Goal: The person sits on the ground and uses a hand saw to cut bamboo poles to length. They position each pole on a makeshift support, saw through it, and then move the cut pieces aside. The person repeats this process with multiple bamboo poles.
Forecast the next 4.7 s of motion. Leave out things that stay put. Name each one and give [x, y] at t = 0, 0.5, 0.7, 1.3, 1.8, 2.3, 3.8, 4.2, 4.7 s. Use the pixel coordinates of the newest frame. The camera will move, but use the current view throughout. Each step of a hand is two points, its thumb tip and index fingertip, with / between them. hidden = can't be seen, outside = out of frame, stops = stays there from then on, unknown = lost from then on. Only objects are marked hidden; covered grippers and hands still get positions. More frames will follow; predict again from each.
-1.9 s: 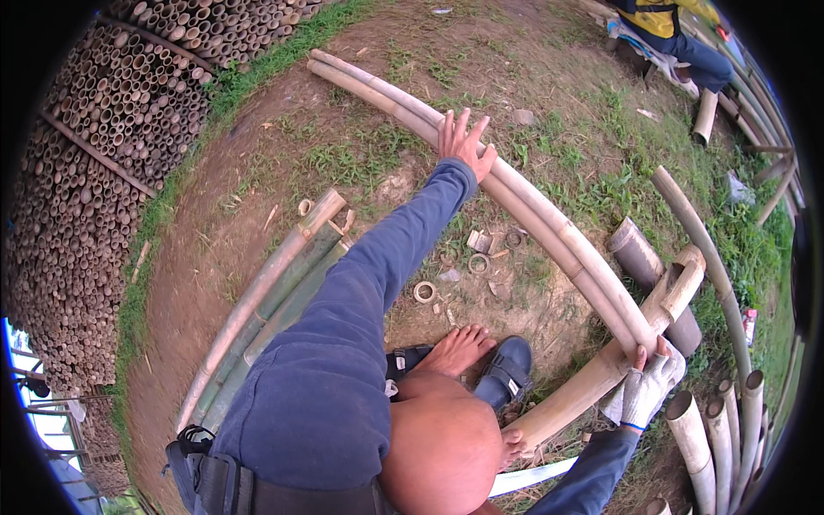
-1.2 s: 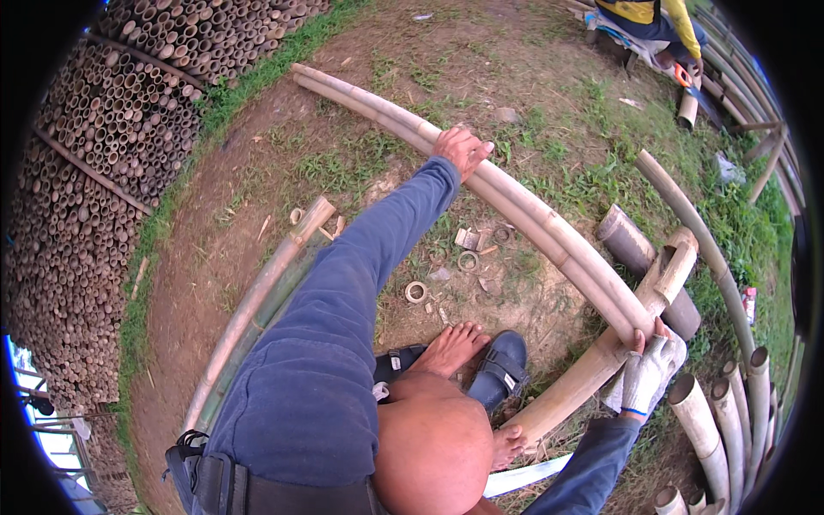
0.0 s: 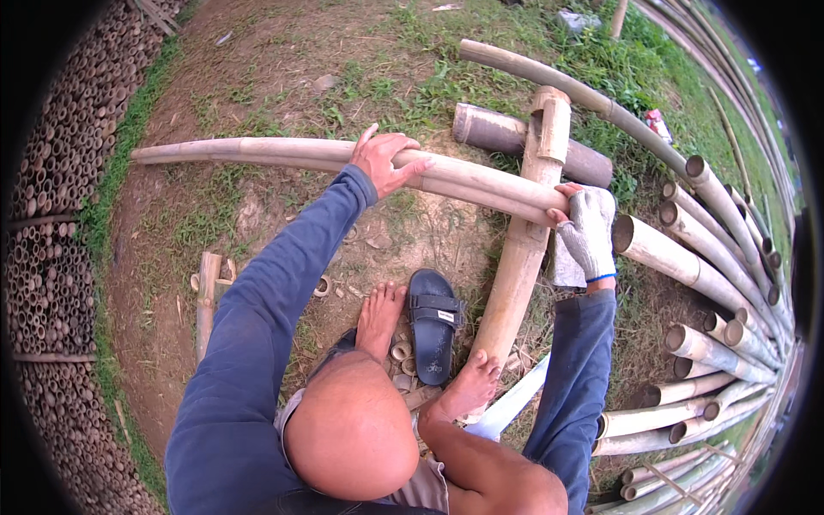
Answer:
long split bamboo pole: [354, 157] [388, 166] [391, 164] [407, 167] [454, 159] [386, 158] [403, 169] [380, 166] [381, 167]
hand saw with yellow and black handle: [505, 409] [505, 409] [505, 409] [541, 433] [570, 485] [606, 459] [656, 392] [664, 345] [661, 376]
left hand: [430, 167]/[415, 150] [510, 222]/[523, 179] [506, 216]/[520, 176] [519, 225]/[532, 181] [520, 224]/[531, 178] [517, 225]/[529, 180] [514, 228]/[525, 181] [525, 225]/[519, 177] [529, 233]/[519, 178]
right hand: [555, 214]/[562, 190] [558, 285]/[584, 269] [490, 360]/[502, 349] [471, 365]/[477, 354] [490, 453]/[506, 439] outside [518, 385]/[546, 365] [539, 340]/[566, 320] [548, 330]/[574, 312]

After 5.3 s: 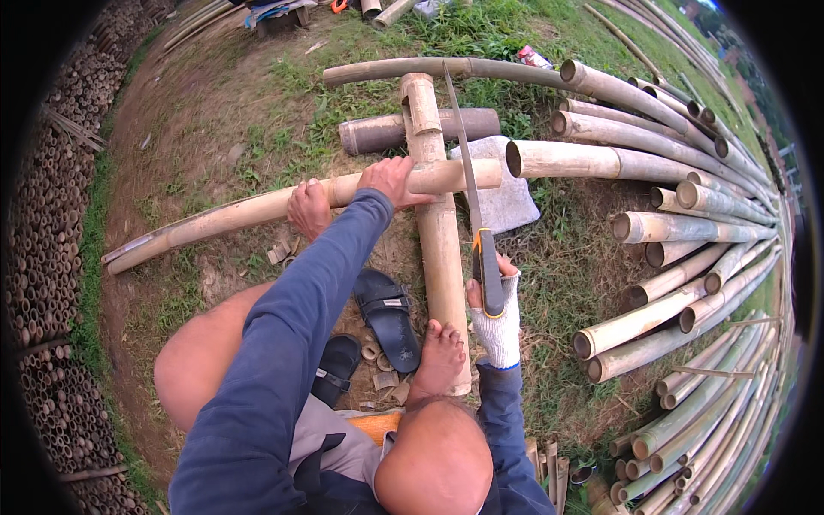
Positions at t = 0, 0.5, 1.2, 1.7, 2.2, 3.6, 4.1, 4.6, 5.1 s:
long split bamboo pole: [290, 202] [290, 197] [294, 197] [293, 196] [291, 197] [312, 190] [320, 185] [294, 196] [295, 195]
hand saw with yellow and black handle: [472, 206] [473, 200] [484, 269] [478, 249] [475, 218] [473, 216] [475, 280] [473, 304] [487, 306]
left hand: [434, 201]/[410, 164] [430, 195]/[409, 155] [446, 193]/[432, 158] stops
right hand: [471, 278]/[493, 249] [467, 275]/[488, 248] [481, 367]/[502, 342] [479, 345]/[498, 321] [478, 314]/[494, 293] [470, 306]/[493, 277] [465, 375]/[491, 343] [467, 393]/[489, 366] [482, 394]/[491, 377]

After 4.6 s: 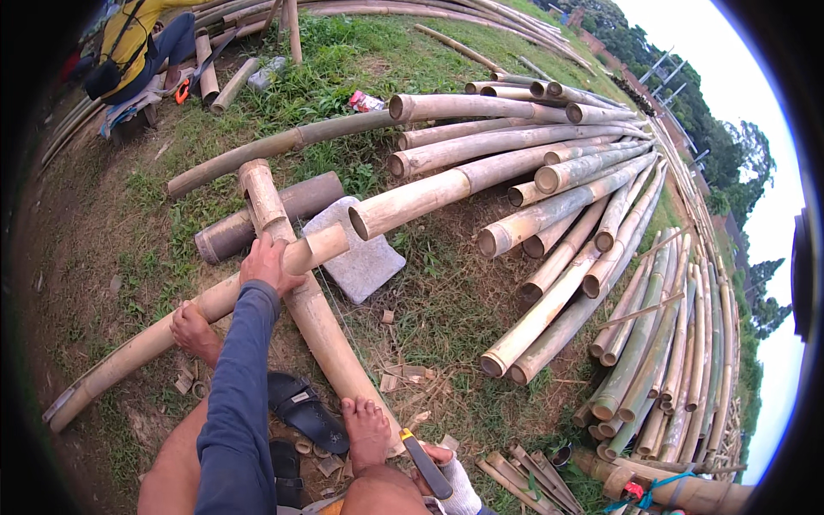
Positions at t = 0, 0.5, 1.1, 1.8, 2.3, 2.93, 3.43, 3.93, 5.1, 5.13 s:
hand saw with yellow and black handle: [369, 376] [385, 370] [378, 372] [341, 309] [366, 349] [340, 298] [355, 323] [373, 358] [341, 314] [332, 297]
right hand: [402, 454]/[411, 423] [418, 447]/[419, 430] [411, 446]/[421, 417] [372, 388]/[379, 357] [391, 424]/[403, 394] [371, 371]/[376, 342] [397, 405]/[403, 379] [408, 439]/[414, 414] [377, 396]/[384, 372] [366, 376]/[373, 354]

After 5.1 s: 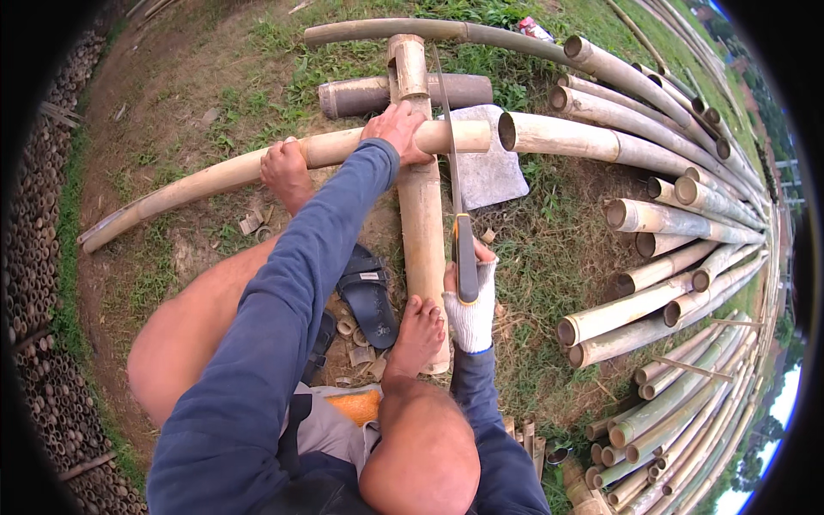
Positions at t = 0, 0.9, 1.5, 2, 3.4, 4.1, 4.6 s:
hand saw with yellow and black handle: [455, 184] [458, 194] [459, 197] [455, 186] [458, 187] [461, 249] [457, 215]
left hand: [427, 158]/[421, 122] [427, 161]/[419, 122] [388, 155]/[389, 116] [390, 153]/[392, 120] [447, 130]/[403, 112] stops
right hand: [452, 277]/[470, 257] [451, 278]/[473, 253] [443, 270]/[467, 241] [444, 269]/[468, 246] [456, 282]/[480, 253] [455, 346]/[475, 319] [450, 316]/[475, 285]

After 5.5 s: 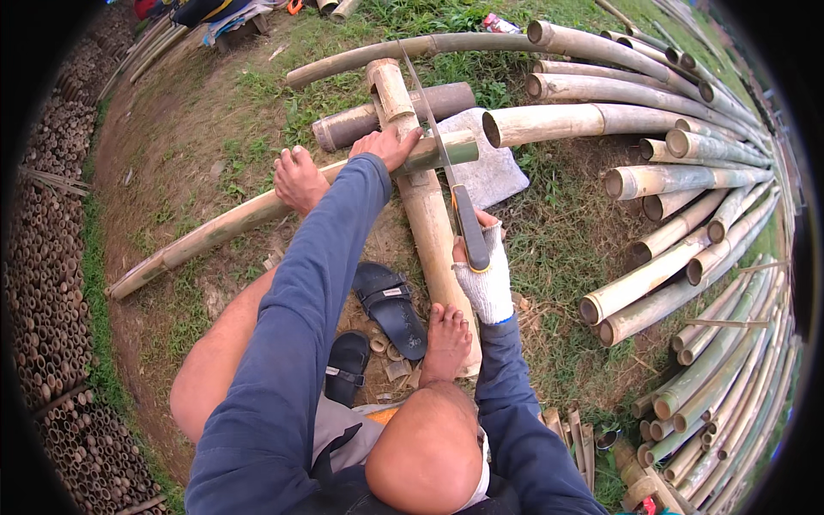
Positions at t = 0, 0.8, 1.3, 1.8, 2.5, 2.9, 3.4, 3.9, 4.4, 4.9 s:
hand saw with yellow and black handle: [448, 167] [467, 269] [462, 236] [449, 178] [450, 186] [460, 237] [452, 201] [441, 156] [442, 154] [453, 191]
right hand: [461, 251]/[471, 222] [473, 375]/[496, 345] [469, 344]/[491, 309] [456, 256]/[471, 222] [456, 256]/[471, 227] [466, 332]/[484, 301] [458, 296]/[476, 263] [452, 239]/[467, 205] [452, 239]/[466, 207] [464, 278]/[479, 245]

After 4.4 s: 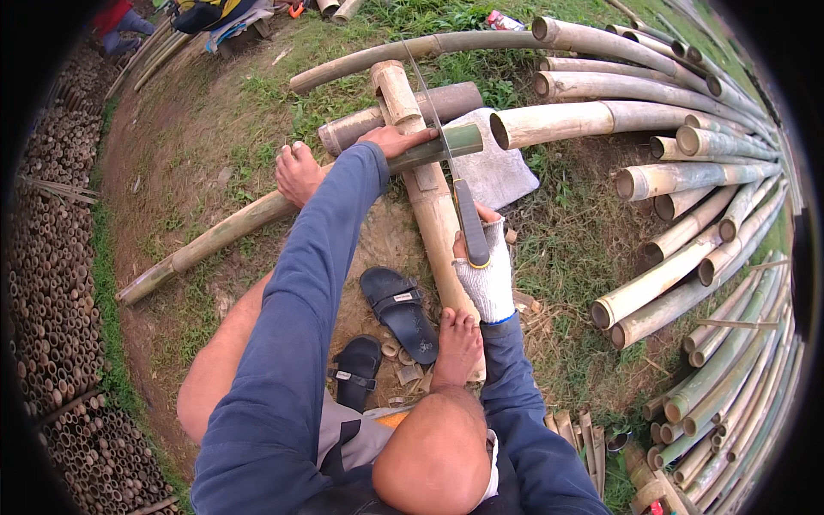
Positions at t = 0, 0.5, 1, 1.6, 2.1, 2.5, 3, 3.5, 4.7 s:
hand saw with yellow and black handle: [449, 158] [461, 196] [472, 235] [465, 210] [457, 207] [463, 218] [453, 175] [449, 167] [447, 157]
left hand: [435, 134]/[405, 145] [436, 137]/[402, 142] [430, 134]/[402, 140] [438, 162]/[401, 149] [442, 145]/[403, 142] [438, 145]/[401, 143] stops
right hand: [462, 245]/[475, 212] [474, 284]/[489, 251] [482, 323]/[502, 292] [473, 295]/[492, 258] [449, 303]/[481, 257] [469, 315]/[489, 280] [463, 256]/[475, 224] [450, 249]/[469, 209] [454, 244]/[469, 207]

